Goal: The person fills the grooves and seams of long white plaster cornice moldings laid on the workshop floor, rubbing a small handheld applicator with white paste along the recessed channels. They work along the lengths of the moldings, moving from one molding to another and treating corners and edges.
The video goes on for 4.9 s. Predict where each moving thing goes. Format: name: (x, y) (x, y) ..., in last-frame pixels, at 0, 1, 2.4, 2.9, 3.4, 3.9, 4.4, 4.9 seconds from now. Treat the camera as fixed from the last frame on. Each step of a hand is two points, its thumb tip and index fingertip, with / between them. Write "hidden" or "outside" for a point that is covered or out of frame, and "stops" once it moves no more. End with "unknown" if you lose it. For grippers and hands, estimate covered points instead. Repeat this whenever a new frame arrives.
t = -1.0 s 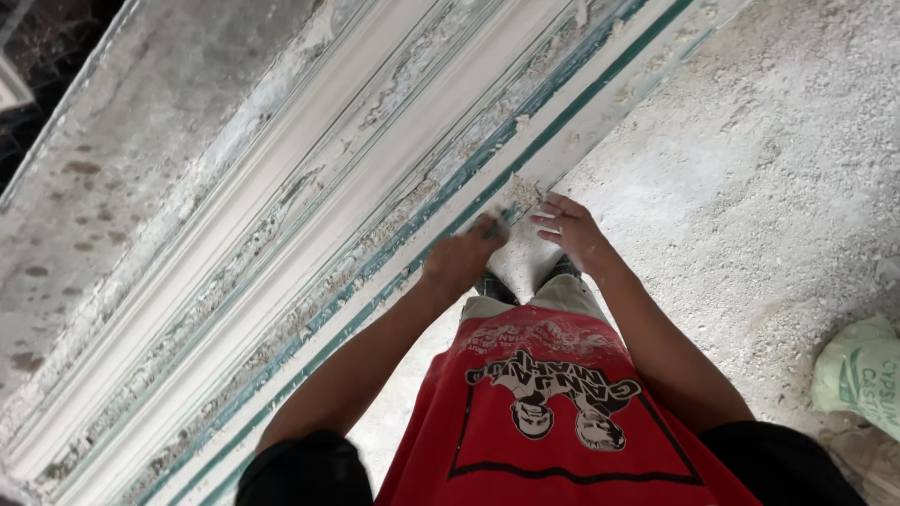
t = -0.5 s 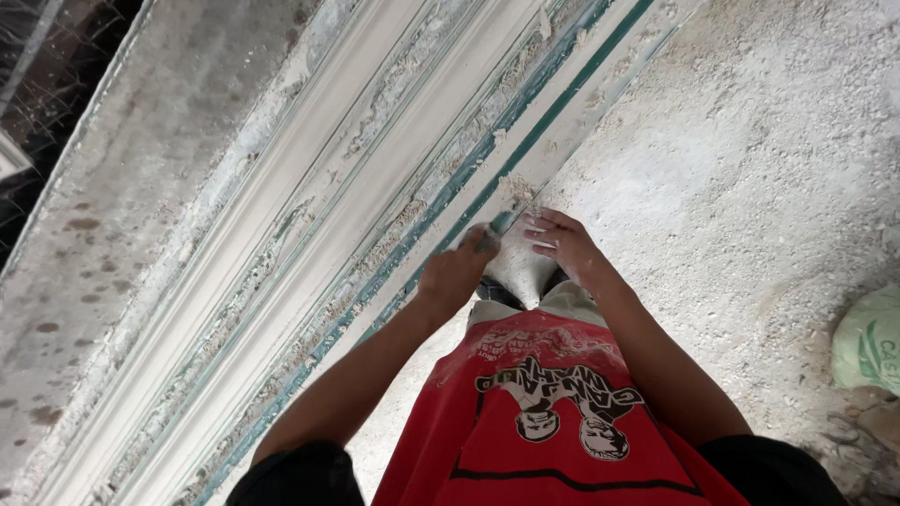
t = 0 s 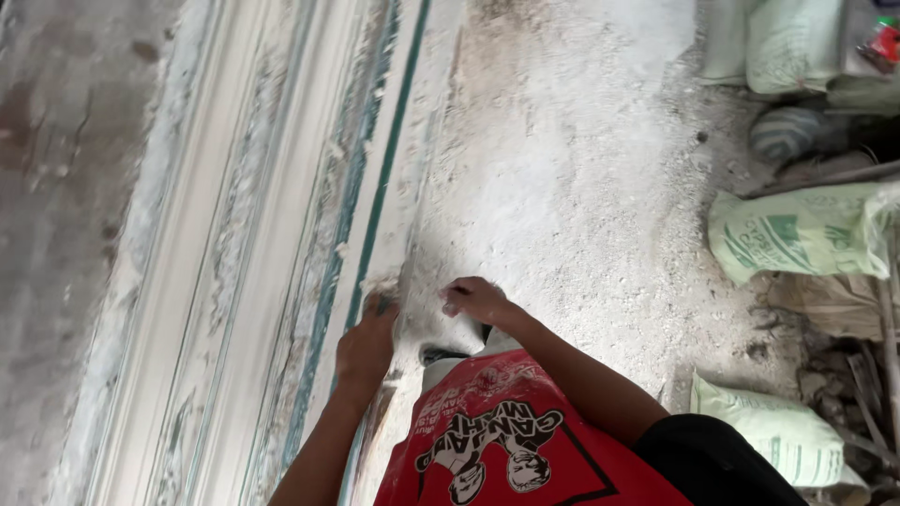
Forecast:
small handheld scraper: (382, 302) (382, 305) (394, 281) (392, 277) (386, 272) (407, 215) (418, 174) (421, 148)
left hand: (379, 333)/(394, 307) (385, 331)/(394, 318) (395, 315)/(407, 280) (378, 309)/(402, 276) (387, 311)/(403, 275) (404, 248)/(421, 216) (423, 203)/(431, 178) (423, 177)/(431, 160)
right hand: (442, 292)/(442, 296) (443, 279)/(445, 283) (417, 300)/(406, 294) (440, 255)/(429, 254) (447, 198)/(435, 201) (439, 192)/(425, 186) (450, 178)/(437, 169) (459, 188)/(442, 177)

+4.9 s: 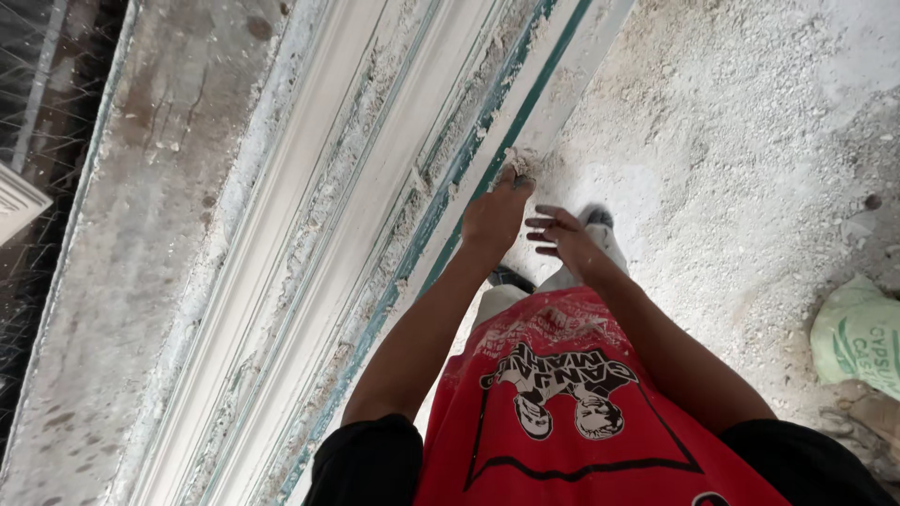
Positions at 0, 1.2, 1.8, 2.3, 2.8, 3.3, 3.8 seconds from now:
small handheld scraper: (517, 177) (518, 177) (514, 186) (541, 147) (548, 136) (584, 70) (583, 64)
left hand: (509, 210)/(524, 192) (499, 213)/(525, 190) (498, 222)/(531, 192) (534, 175)/(556, 152) (538, 168)/(557, 146) (575, 106)/(597, 84) (570, 105)/(595, 71)
right hand: (544, 228)/(531, 207) (567, 114)/(560, 119) (579, 97)/(575, 91) (592, 77)/(583, 74) (600, 99)/(589, 76) (647, 41)/(634, 35) outside/(647, 3)

